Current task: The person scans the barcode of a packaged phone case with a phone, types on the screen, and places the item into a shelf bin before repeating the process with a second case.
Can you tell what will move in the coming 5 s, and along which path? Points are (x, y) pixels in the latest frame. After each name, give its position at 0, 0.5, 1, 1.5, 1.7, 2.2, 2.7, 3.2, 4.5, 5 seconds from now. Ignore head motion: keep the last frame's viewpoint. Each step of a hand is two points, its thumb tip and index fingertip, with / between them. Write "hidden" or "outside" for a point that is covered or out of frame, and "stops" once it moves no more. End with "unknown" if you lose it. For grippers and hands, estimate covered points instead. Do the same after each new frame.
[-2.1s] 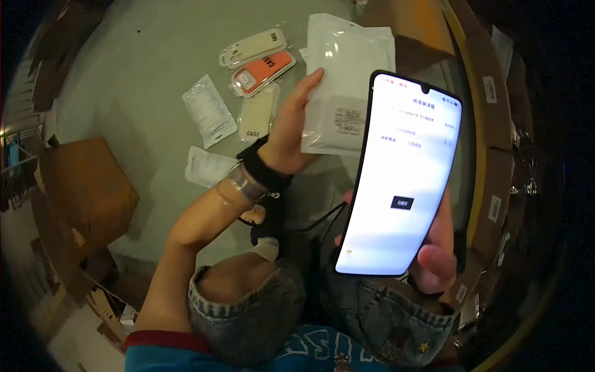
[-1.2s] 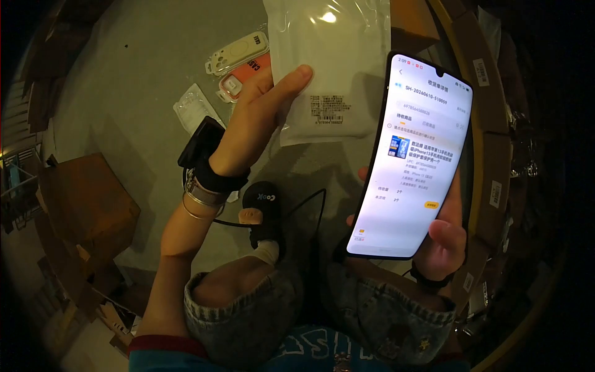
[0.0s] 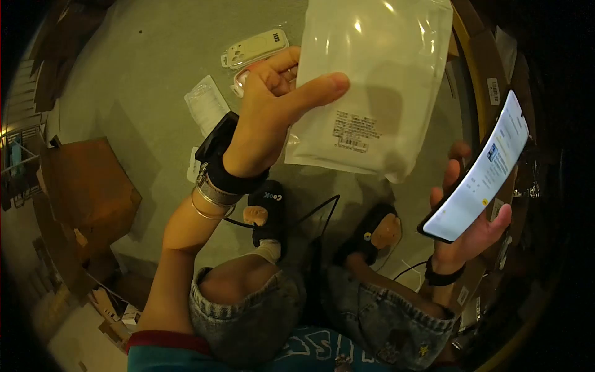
black smartphone: (482, 171) (468, 169) (482, 165) (482, 163) (485, 168) (486, 177) (483, 171) (470, 167) (460, 154) (455, 138)
white phone case pouch: (369, 86) (432, 82) (471, 100) (468, 94) (473, 93) (469, 91) (436, 69) (417, 65) (351, 28) (370, 41)
white phone case pouch: hidden (348, 54) (348, 54) (356, 53) (366, 23) outside (196, 2) outside (424, 33) (455, 33)
left hand: (341, 84)/(339, 65) (379, 83)/(378, 68) (330, 67)/(326, 58) (330, 67)/(323, 64) (331, 60)/(323, 60) (303, 42)/(335, 47) (270, 7)/(336, 7) (270, 15)/(344, 24) (330, 36)/(301, 9) (347, 75)/(368, 46)
right hand: (513, 207)/(483, 140) (497, 209)/(471, 142) (505, 177)/(492, 146) (504, 178)/(490, 142) (507, 186)/(494, 146) (510, 195)/(497, 147) (517, 201)/(477, 136) (513, 200)/(460, 125) (501, 191)/(456, 112) (484, 188)/(441, 116)

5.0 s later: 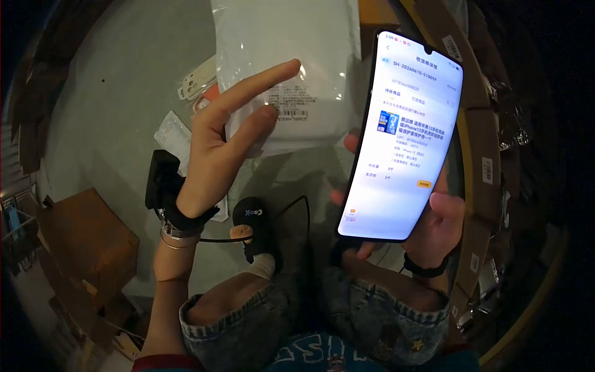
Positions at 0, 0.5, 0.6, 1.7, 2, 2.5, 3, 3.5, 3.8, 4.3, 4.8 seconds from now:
black smartphone: (404, 139) (400, 142) (398, 141) (364, 149) (370, 168) (369, 169) (355, 171) (357, 168) (491, 90) hidden hidden
white phone case pouch: (288, 67) (297, 71) (301, 74) (317, 63) (337, 83) (337, 81) (325, 90) (335, 67) outside hidden hidden
white phone case pouch: (281, 74) (291, 78) (295, 80) (298, 77) (323, 88) (323, 87) (314, 95) (317, 73) outside hidden hidden
left hand: (271, 111)/(289, 71) (287, 120)/(298, 71) (289, 124)/(303, 74) (304, 148)/(324, 118) (323, 169)/(337, 140) (322, 166)/(333, 142) (312, 141)/(335, 128) (311, 139)/(330, 124) (308, 47)/(335, 36) unknown
right hand: (444, 190)/(390, 117) (431, 190)/(389, 122) (428, 188)/(390, 121) (398, 188)/(372, 143) (394, 163)/(359, 162) (408, 158)/(359, 158) (379, 238)/(372, 135) (388, 243)/(357, 138) (523, 174)/(462, 68) unknown

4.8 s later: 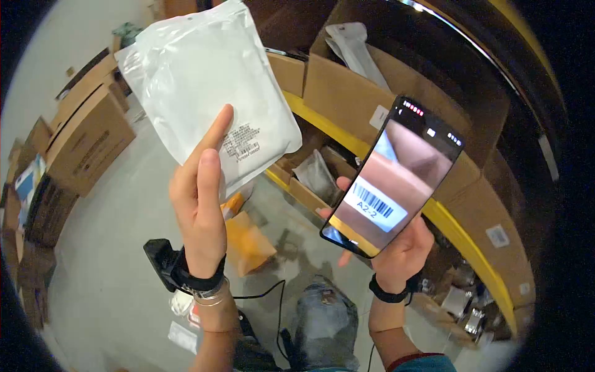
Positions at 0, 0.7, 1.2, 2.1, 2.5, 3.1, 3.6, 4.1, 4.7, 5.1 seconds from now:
black smartphone: (392, 179) (379, 198) (344, 230) (354, 247) (352, 232) (346, 236) (343, 237) (364, 233) stops
white phone case pouch: (214, 95) (179, 117) (154, 125) (197, 167) (202, 160) (211, 155) (289, 180) (326, 174) (324, 177) (323, 179)
white phone case pouch: (205, 104) (172, 124) (148, 132) (189, 172) (193, 164) (204, 159) (283, 182) (318, 176) (316, 178) (314, 180)
left hand: (208, 145)/(223, 112) (172, 160)/(202, 131) (150, 184)/(185, 144) (188, 213)/(222, 169) (194, 206)/(228, 163) (210, 209)/(242, 172) (277, 240)/(313, 203) (294, 266)/(338, 208) (289, 283)/(336, 210) (297, 273)/(339, 209)
right hand: (409, 217)/(387, 181) (390, 252)/(385, 195) (358, 306)/(347, 215) (382, 287)/(346, 224) (376, 273)/(350, 212) (366, 278)/(349, 211) (312, 283)/(356, 219) (339, 287)/(377, 221) stops

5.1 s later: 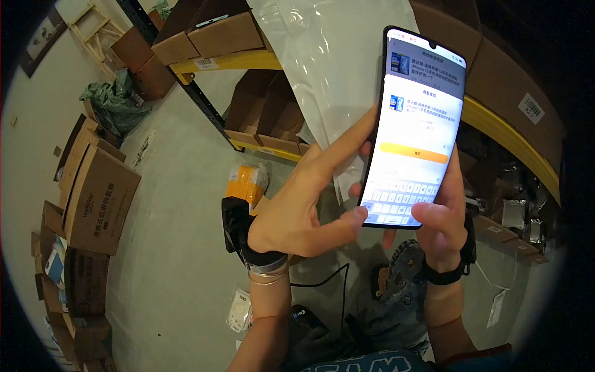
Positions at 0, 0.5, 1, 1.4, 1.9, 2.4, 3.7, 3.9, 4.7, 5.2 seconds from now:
black smartphone: (416, 128) (418, 128) (418, 127) (417, 128) (416, 128) (414, 128) (344, 146) (353, 126) (383, 119) (403, 113)
white phone case pouch: (339, 79) (344, 78) (348, 74) (350, 63) (351, 66) (350, 68) outside outside outside hidden
white phone case pouch: (330, 85) (336, 83) (339, 80) (341, 69) (341, 72) (341, 74) outside outside outside hidden
left hand: (357, 215)/(374, 107) (373, 203)/(372, 110) (376, 207)/(375, 115) (373, 201)/(374, 109) (366, 198)/(376, 110) (366, 195)/(374, 109) outside outside outside (346, 27)/(328, 5)
right hand: (422, 205)/(419, 114) (407, 195)/(423, 120) (449, 158)/(424, 123) (453, 146)/(416, 116) (459, 151)/(418, 117) (452, 166)/(418, 117) (383, 192)/(333, 145) (390, 162)/(339, 127) (413, 157)/(362, 119) (432, 180)/(392, 112)

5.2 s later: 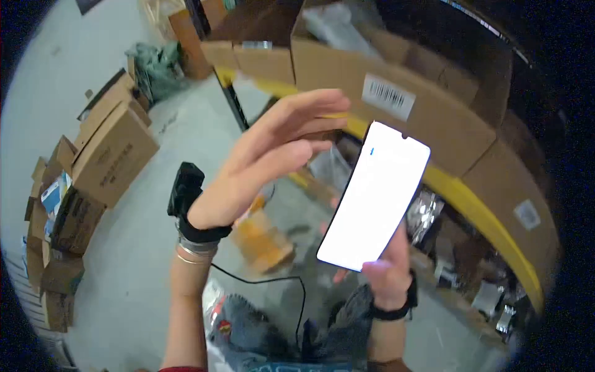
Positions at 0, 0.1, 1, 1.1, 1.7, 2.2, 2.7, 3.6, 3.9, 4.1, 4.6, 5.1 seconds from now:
black smartphone: (375, 197) (371, 202) (321, 216) (326, 213) (328, 212) (322, 212) (327, 213) (355, 234) (340, 237) (294, 255) (272, 264) (274, 267)
cream phone case in clear packaging: (206, 298) (206, 298) (206, 298) (206, 298) (206, 298) (206, 298) (206, 298) (206, 298) (206, 298) (206, 298) (207, 294) (213, 277)
left hand: (314, 142)/(333, 88) (297, 186)/(316, 129) (258, 251)/(273, 179) (263, 251)/(276, 179) (266, 249)/(282, 175) (265, 243)/(279, 176) (267, 244)/(281, 176) (152, 256)/(167, 231) (193, 310)/(195, 305) (211, 317)/(204, 320) (199, 305)/(204, 309) (205, 288)/(198, 287)
right hand: (367, 263)/(371, 190) (362, 269)/(373, 192) (319, 279)/(328, 206) (330, 260)/(330, 202) (336, 258)/(334, 201) (316, 282)/(332, 206) (329, 267)/(334, 205) (365, 263)/(351, 230) (350, 254)/(342, 230) (305, 272)/(298, 249) (282, 269)/(277, 257) (287, 271)/(276, 255)

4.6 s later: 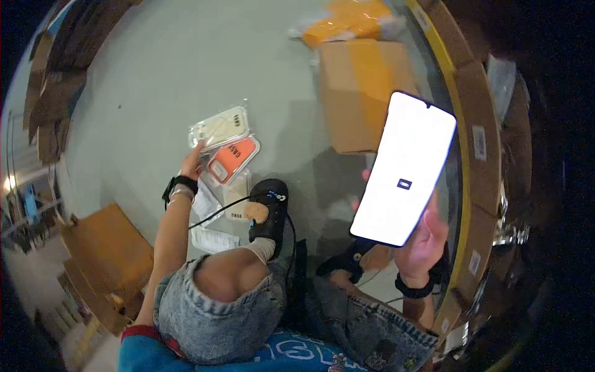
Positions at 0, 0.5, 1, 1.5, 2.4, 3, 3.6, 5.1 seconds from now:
black smartphone: (404, 169) (415, 185) (405, 196) (397, 199) (406, 207) (399, 237) (353, 250) (385, 225)
cream phone case in clear packaging: (219, 127) (243, 112) (267, 141) (254, 140) (244, 94) (352, 85) (346, 70) (359, 91)
left hand: (201, 141)/(207, 148) (220, 128)/(207, 122) (261, 150)/(253, 135) (252, 150)/(243, 132) (236, 48)/(286, 32) (340, 34)/(413, 37) (330, 41)/(395, 38) (343, 31)/(378, 47)
right hand: (436, 210)/(409, 154) (448, 229)/(425, 158) (446, 220)/(413, 166) (439, 208)/(392, 173) (461, 211)/(411, 181) (442, 322)/(412, 195) (383, 341)/(382, 212) (417, 292)/(398, 200)

